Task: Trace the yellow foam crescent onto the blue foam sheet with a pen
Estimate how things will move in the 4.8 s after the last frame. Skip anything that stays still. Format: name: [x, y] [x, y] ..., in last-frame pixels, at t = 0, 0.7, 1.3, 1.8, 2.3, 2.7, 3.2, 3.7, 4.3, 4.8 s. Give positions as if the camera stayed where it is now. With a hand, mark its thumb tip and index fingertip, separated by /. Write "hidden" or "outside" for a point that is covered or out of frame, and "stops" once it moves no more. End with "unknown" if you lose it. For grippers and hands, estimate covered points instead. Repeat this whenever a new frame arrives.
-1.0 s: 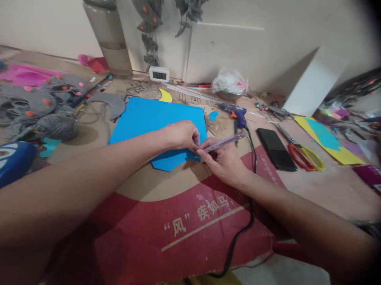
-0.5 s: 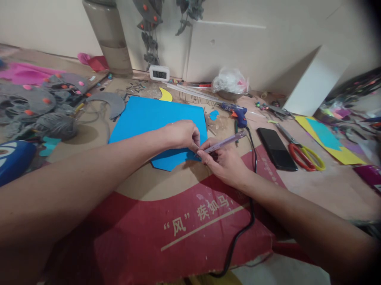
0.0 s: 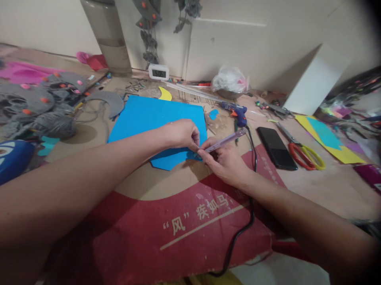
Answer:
purple pen: [223, 142] [224, 141] [225, 141] [225, 141] [226, 140] [240, 138] [235, 141] [234, 141] stops
left hand: [195, 150]/[195, 147] [196, 151]/[195, 147] [196, 152]/[195, 148] [197, 152]/[195, 148] [198, 152]/[195, 148] [198, 153]/[195, 148] [200, 152]/[198, 149] [199, 157]/[198, 160] [188, 153]/[197, 161] [187, 153]/[196, 162]
right hand: [198, 151]/[201, 159] [199, 150]/[204, 160] [200, 151]/[205, 160] [201, 151]/[204, 159] [203, 151]/[207, 159] [212, 142]/[211, 145] [211, 146]/[208, 150] [211, 144]/[210, 148] [210, 150]/[211, 158] [208, 151]/[211, 162]

